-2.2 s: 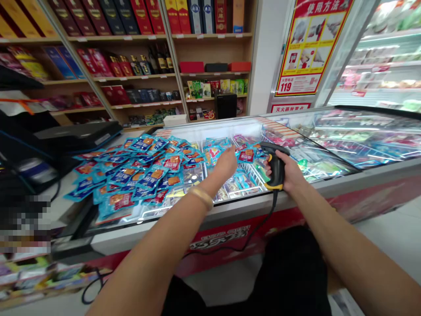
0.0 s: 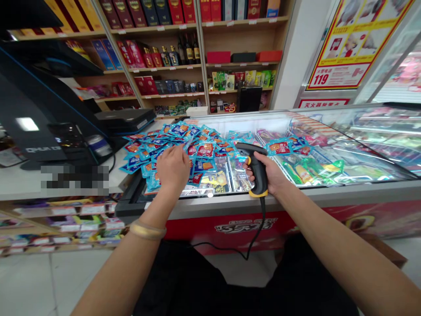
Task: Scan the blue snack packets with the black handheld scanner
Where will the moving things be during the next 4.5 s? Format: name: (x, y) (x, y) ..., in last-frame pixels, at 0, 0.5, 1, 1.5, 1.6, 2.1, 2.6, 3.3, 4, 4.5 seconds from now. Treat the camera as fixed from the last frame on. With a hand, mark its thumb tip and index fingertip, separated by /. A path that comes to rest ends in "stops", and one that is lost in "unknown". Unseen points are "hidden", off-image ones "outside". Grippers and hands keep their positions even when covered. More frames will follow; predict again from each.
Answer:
black handheld barcode scanner: (257, 168) (256, 169) (256, 170) (299, 156) (300, 154) (293, 154) (259, 165) (260, 168) (260, 168) (277, 162)
blue snack packet: (189, 164) (223, 153) (226, 153) (275, 147) (277, 147) (279, 146) (279, 146) (279, 146) (279, 146) hidden
blue snack packet: hidden hidden hidden (201, 165) (201, 165) (201, 165) (200, 160) (224, 154) (227, 152) (242, 148)
left hand: (185, 153)/(188, 150) (217, 160)/(220, 159) (217, 160)/(218, 158) (262, 156)/(265, 146) (268, 157)/(271, 147) (241, 148)/(237, 134) (211, 155)/(207, 146) (224, 155)/(225, 154) (226, 157)/(226, 155) (237, 151)/(236, 141)
right hand: (252, 153)/(248, 162) (251, 155)/(248, 163) (250, 154)/(247, 164) (299, 142)/(293, 148) (300, 140)/(296, 146) (294, 139)/(288, 146) (256, 149)/(252, 159) (255, 151)/(251, 161) (251, 156)/(251, 163) (271, 151)/(269, 155)

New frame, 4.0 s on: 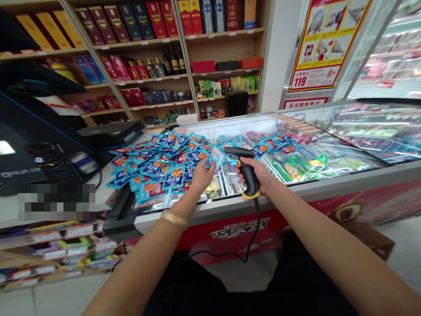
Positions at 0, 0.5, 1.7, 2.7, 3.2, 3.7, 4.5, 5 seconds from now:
black handheld barcode scanner: (248, 170) (264, 163) (236, 172) (237, 179) (234, 184) (233, 184) (285, 161) (290, 161)
blue snack packet: (216, 158) (229, 153) (270, 160) (270, 160) (270, 160) (270, 160) (270, 160) hidden
blue snack packet: (174, 178) (174, 178) hidden (183, 176) (182, 168) (194, 171) (255, 156) (269, 159)
left hand: (215, 163)/(216, 161) (225, 156)/(225, 146) (187, 173)/(173, 159) (179, 183)/(182, 169) (183, 172)/(181, 164) (194, 178)/(192, 169) (242, 162)/(244, 147) (244, 166)/(239, 150)
right hand: (239, 159)/(239, 166) (257, 153)/(255, 158) (231, 160)/(229, 167) (226, 167)/(225, 174) (222, 174)/(222, 180) (223, 175)/(222, 181) (280, 152)/(277, 157) (286, 152)/(283, 156)

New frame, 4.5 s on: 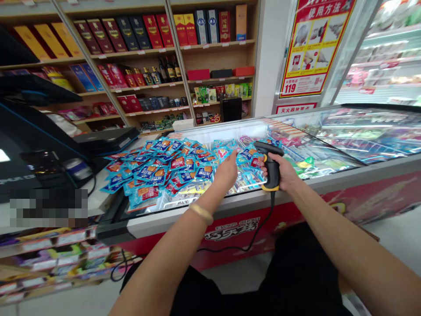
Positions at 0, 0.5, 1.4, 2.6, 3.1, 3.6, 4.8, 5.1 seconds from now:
black handheld barcode scanner: (272, 164) (277, 163) (240, 174) (238, 182) (238, 180) (277, 161) (230, 180) (229, 182)
blue snack packet: (242, 160) (255, 162) (255, 162) (255, 162) (255, 162) hidden hidden hidden
blue snack packet: (204, 172) (204, 172) (208, 177) (204, 168) (204, 166) (246, 160) hidden hidden
left hand: (233, 165)/(235, 152) (235, 169)/(231, 154) (213, 179)/(209, 177) (198, 170)/(199, 178) (199, 170)/(202, 175) (253, 168)/(251, 156) (193, 182)/(195, 174) (189, 177)/(193, 172)
right hand: (267, 155)/(264, 160) (273, 155)/(270, 159) (233, 164)/(232, 170) (227, 171)/(226, 177) (228, 169)/(227, 175) (272, 151)/(271, 155) (222, 170)/(220, 175) (220, 172)/(218, 178)

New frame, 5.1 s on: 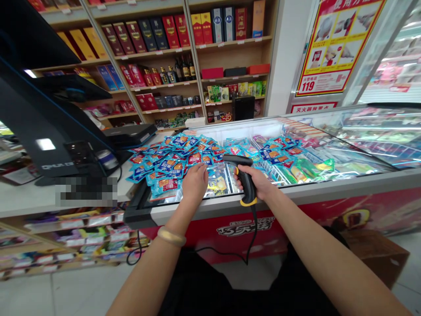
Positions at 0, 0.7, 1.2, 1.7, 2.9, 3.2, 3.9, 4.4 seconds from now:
black handheld barcode scanner: (245, 178) (245, 181) (247, 177) (298, 161) (251, 175) (251, 176) (248, 181) (249, 180)
blue snack packet: (205, 172) (212, 167) (214, 166) (276, 155) (269, 155) stops
blue snack packet: hidden hidden hidden (196, 175) (200, 174) (202, 174) (210, 170) (210, 168)
left hand: (205, 171)/(208, 167) (206, 170)/(208, 172) (207, 169)/(210, 171) (265, 161)/(267, 152) (207, 179)/(201, 168) (205, 172)/(203, 163) (206, 172)/(206, 169) (206, 173)/(207, 168)
right hand: (236, 167)/(235, 173) (234, 170)/(234, 177) (239, 165)/(238, 172) (294, 151)/(292, 155) (244, 164)/(242, 170) (243, 165)/(240, 171) (239, 171)/(237, 178) (240, 169)/(238, 175)

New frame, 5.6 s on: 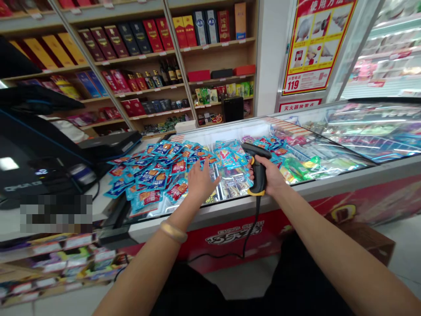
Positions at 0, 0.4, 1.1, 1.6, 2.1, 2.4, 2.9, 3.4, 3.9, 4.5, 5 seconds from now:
black handheld barcode scanner: (259, 168) (242, 177) (238, 184) (238, 185) (274, 163) (292, 161) (265, 167) (237, 183) (235, 186) (234, 189) (252, 173)
blue snack packet: (197, 178) (196, 178) (197, 172) (198, 174) (249, 153) (269, 156) (262, 156) (254, 156) (254, 156) (254, 156) hidden
blue snack packet: (178, 190) (178, 190) (178, 190) (178, 190) (178, 190) (178, 190) (178, 190) (181, 188) (195, 176) (197, 174) (212, 163)
left hand: (218, 177)/(208, 160) (203, 186)/(205, 175) (197, 175)/(199, 176) (201, 176)/(202, 176) (241, 157)/(245, 147) (273, 164)/(266, 151) (213, 174)/(207, 158) (185, 194)/(185, 182) (195, 177)/(196, 175) (200, 181)/(197, 177) (214, 168)/(215, 157)
right hand: (253, 158)/(252, 162) (235, 166)/(234, 172) (228, 174)/(228, 181) (228, 173)/(228, 181) (269, 153)/(265, 158) (288, 151)/(285, 154) (260, 156)/(258, 162) (229, 171)/(227, 177) (226, 174)/(224, 181) (223, 179)/(224, 186) (246, 162)/(243, 167)

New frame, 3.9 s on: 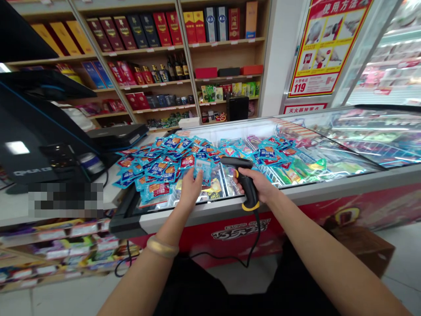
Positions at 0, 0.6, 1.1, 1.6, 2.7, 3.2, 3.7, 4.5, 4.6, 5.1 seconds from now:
black handheld barcode scanner: (245, 182) (244, 185) (262, 170) (298, 161) (245, 175) (244, 179) (243, 180) (294, 162) (293, 162) (261, 168)
blue snack packet: (203, 170) (205, 169) (221, 159) (275, 154) hidden hidden hidden hidden hidden hidden
blue snack packet: (187, 162) (187, 162) (187, 162) (187, 162) (189, 159) (210, 165) (210, 167) (269, 152) (271, 152) hidden
left hand: (204, 171)/(204, 169) (209, 176)/(205, 171) (223, 163)/(224, 153) (280, 160)/(274, 149) (192, 161)/(195, 157) (210, 169)/(206, 169) (210, 170)/(206, 172) (266, 159)/(262, 149) (266, 158)/(262, 148) (207, 166)/(203, 152)
right hand: (236, 169)/(234, 176) (235, 174)/(235, 181) (257, 159)/(254, 164) (296, 151)/(292, 154) (240, 164)/(236, 170) (236, 166)/(233, 172) (235, 167)/(233, 173) (291, 152)/(289, 156) (291, 152)/(288, 156) (256, 156)/(254, 161)

